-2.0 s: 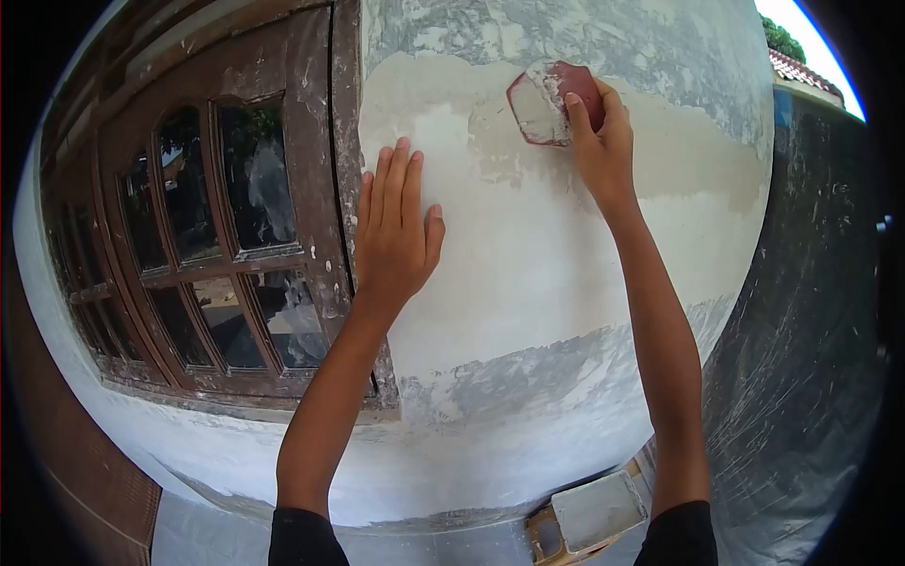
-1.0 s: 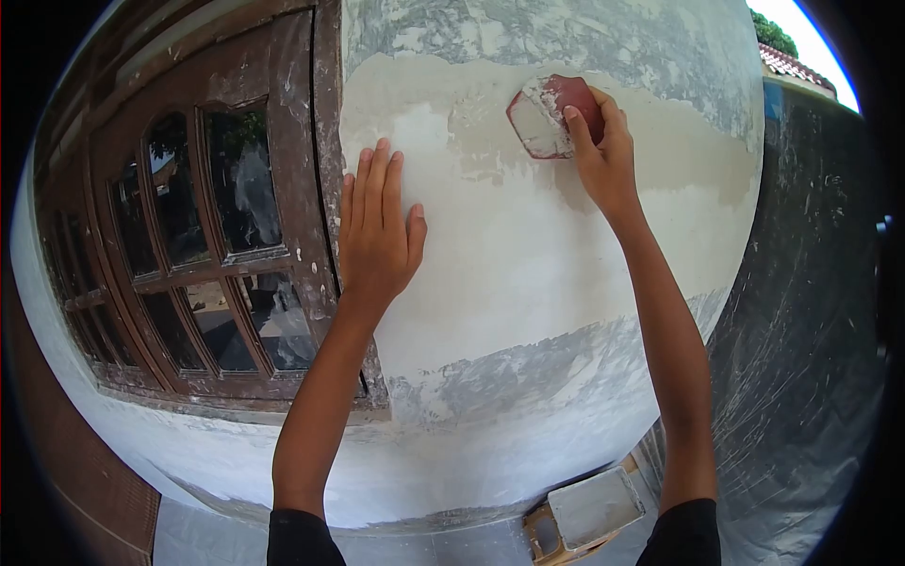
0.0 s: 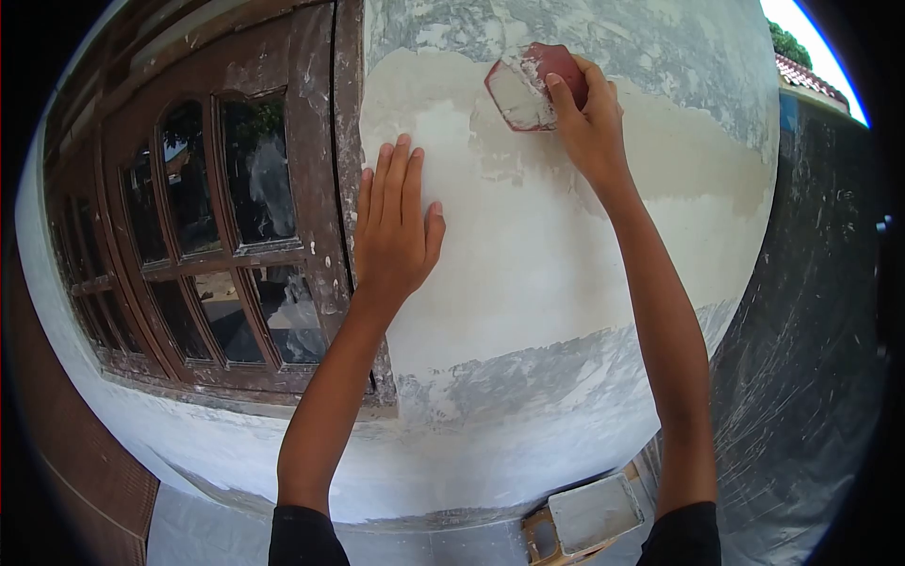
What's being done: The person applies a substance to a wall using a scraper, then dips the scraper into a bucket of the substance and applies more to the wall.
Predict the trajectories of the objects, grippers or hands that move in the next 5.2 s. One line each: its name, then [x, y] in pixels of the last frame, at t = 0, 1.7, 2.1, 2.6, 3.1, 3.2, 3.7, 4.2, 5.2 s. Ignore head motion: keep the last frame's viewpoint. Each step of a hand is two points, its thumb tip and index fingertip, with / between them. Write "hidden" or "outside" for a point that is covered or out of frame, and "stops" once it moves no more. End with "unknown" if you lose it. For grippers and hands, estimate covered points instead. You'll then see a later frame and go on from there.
red plastic scraper: [534, 86] [634, 102] [540, 75] [562, 72] [556, 82] [579, 76] [567, 106] [628, 109] [545, 75]
right hand: [550, 78]/[560, 59] [647, 96]/[655, 84] [559, 65]/[566, 49] [578, 64]/[584, 52] [571, 78]/[579, 60] [592, 69]/[595, 57] [590, 96]/[599, 78] [637, 103]/[646, 89] [564, 65]/[569, 47]

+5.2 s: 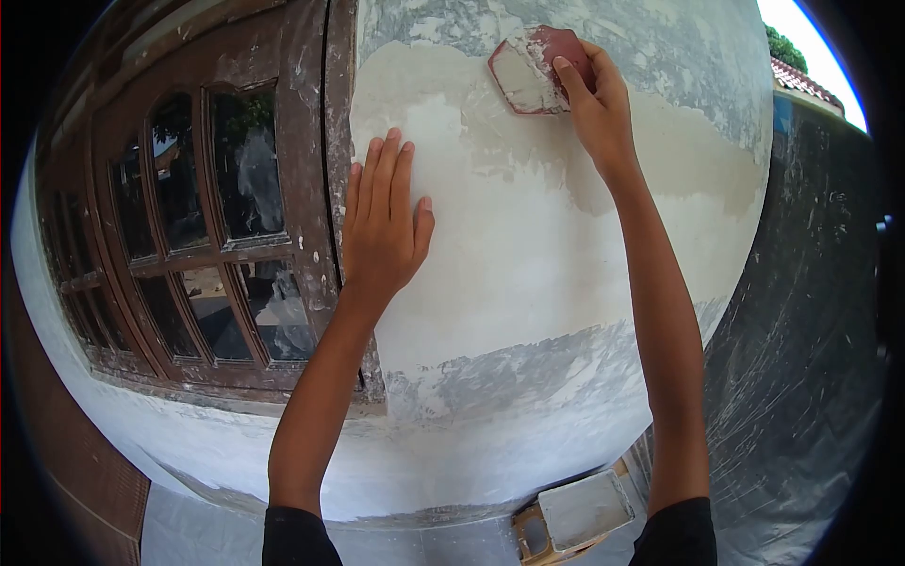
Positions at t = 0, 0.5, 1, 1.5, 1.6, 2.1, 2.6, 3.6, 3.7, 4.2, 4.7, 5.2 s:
red plastic scraper: [539, 71] [568, 66] [519, 106] [531, 112] [580, 106] [552, 131] [608, 133] [584, 135] [575, 137] [609, 134] [650, 146] [669, 160]
right hand: [559, 61]/[564, 44] [579, 58]/[587, 44] [545, 92]/[555, 72] [559, 104]/[570, 86] [602, 102]/[611, 89] [578, 125]/[589, 106] [629, 132]/[633, 117] [596, 133]/[600, 113] [599, 131]/[602, 112] [617, 132]/[624, 121] [661, 143]/[665, 139] [679, 158]/[685, 155]

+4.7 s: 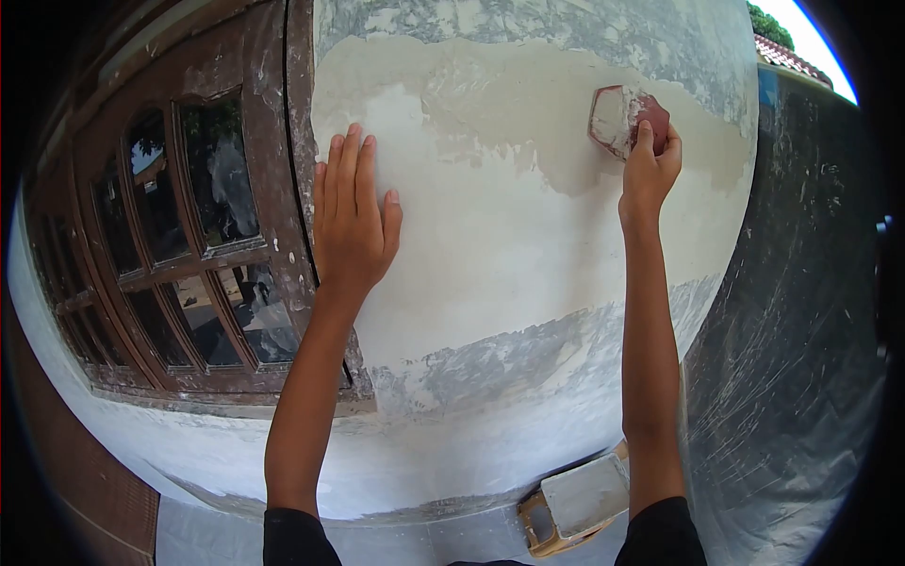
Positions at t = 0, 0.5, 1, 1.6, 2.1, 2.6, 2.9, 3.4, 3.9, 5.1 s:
red plastic scraper: [626, 122] [649, 135] [498, 106] [507, 105] [544, 98] [574, 103] [609, 107] [484, 87] [483, 91] [608, 101]
right hand: [638, 118]/[642, 114] [659, 132]/[665, 129] [518, 96]/[526, 76] [536, 91]/[539, 72] [562, 93]/[573, 79] [589, 101]/[601, 91] [628, 106]/[630, 98] [498, 74]/[507, 57] [510, 77]/[520, 60] [623, 97]/[630, 92]

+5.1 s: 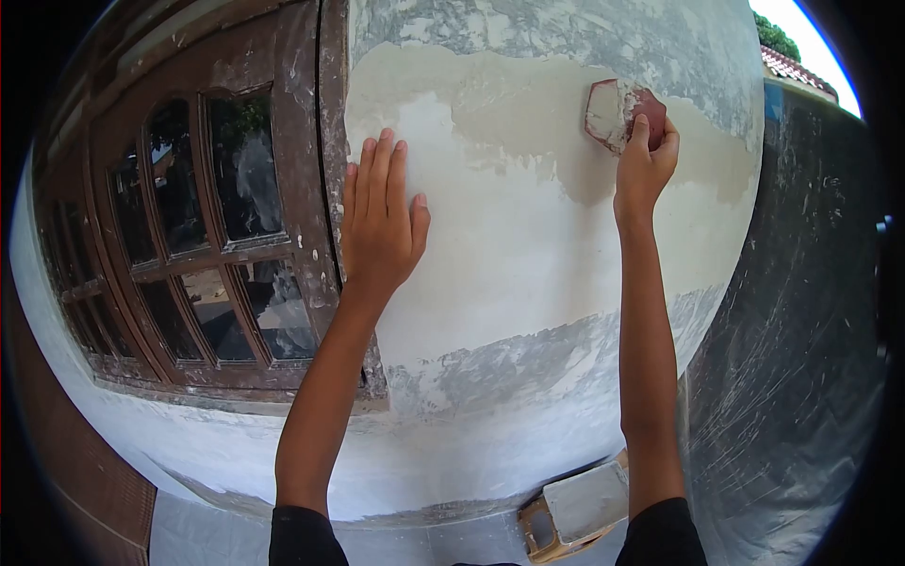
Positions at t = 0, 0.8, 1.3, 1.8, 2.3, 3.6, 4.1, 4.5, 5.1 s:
red plastic scraper: [624, 116] [532, 110] [625, 125] [621, 129] [641, 129] [678, 290] [634, 437] [619, 492] [617, 502]
right hand: [638, 113]/[644, 109] [550, 102]/[563, 88] [638, 121]/[643, 118] [635, 128]/[641, 120] [656, 129]/[657, 121] [693, 286]/[689, 278] [644, 429]/[641, 424] [625, 486]/[624, 482] [624, 499]/[621, 496]

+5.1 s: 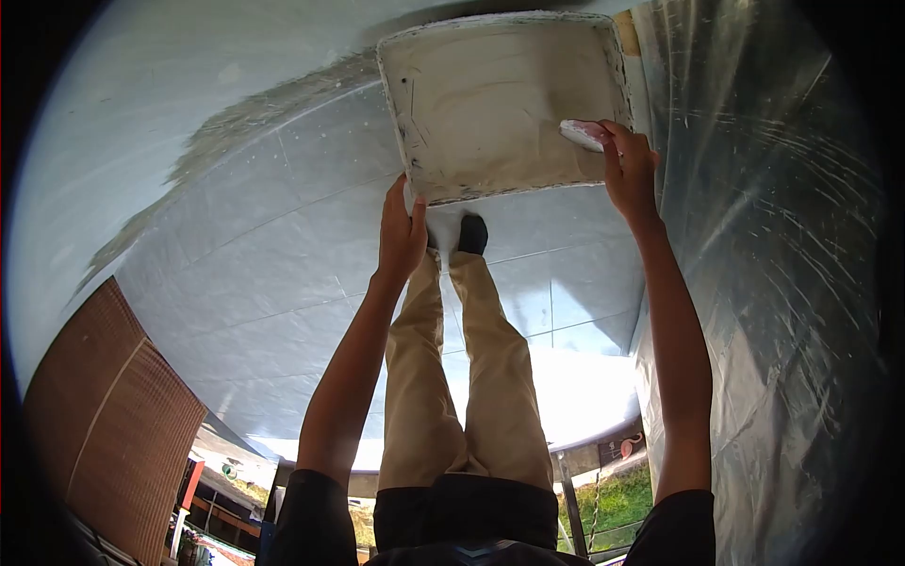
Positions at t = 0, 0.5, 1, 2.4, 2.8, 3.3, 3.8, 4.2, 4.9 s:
red plastic scraper: [587, 136] [579, 154] [573, 161] [592, 148] [613, 160] hidden hidden hidden hidden
left hand: [420, 196]/[404, 173] [420, 194]/[405, 172] [417, 200]/[404, 179] [405, 209]/[392, 186] [391, 209]/[371, 176] unknown
right hand: [606, 138]/[601, 124] [599, 151]/[588, 142] [596, 156]/[581, 147] [600, 129]/[586, 123] [626, 137]/[611, 129] unknown

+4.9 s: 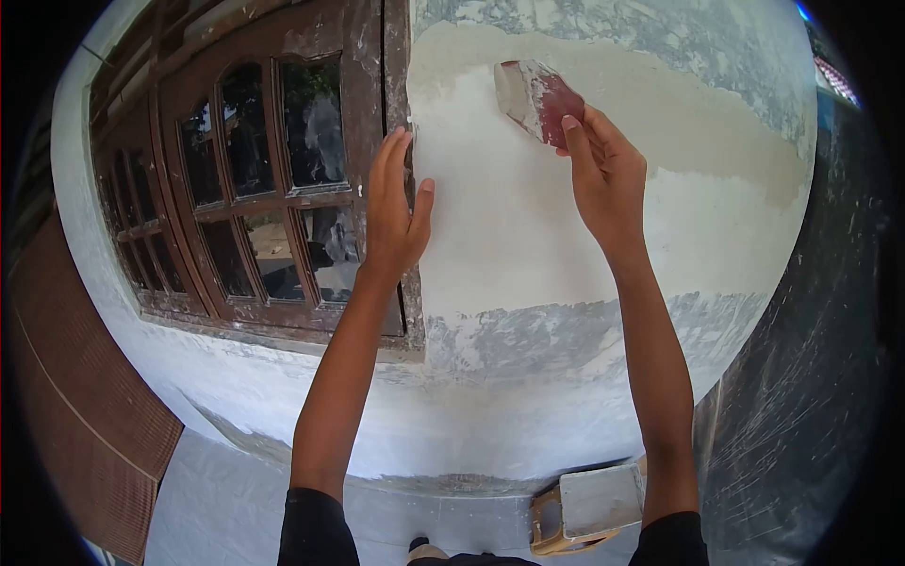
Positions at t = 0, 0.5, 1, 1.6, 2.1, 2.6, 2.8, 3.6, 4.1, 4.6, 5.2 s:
red plastic scraper: [539, 103] [463, 61] [467, 87] [473, 104] [483, 128] [473, 160] [501, 112] [543, 62] [515, 69] [603, 77] [591, 85]
left hand: [426, 178]/[406, 133] [395, 136]/[380, 95] [393, 138]/[381, 98] [397, 139]/[386, 100] [401, 141]/[390, 101] [396, 140]/[393, 104] [399, 143]/[395, 105] [403, 147]/[398, 107] stops
right hand: [569, 120]/[559, 103] [494, 94]/[477, 62] [483, 129]/[467, 100] [498, 143]/[477, 126] [500, 171]/[482, 152] [491, 193]/[475, 170] [513, 124]/[519, 104] [556, 52]/[573, 41] [535, 58]/[549, 43] [611, 69]/[620, 61] [599, 77]/[612, 66]

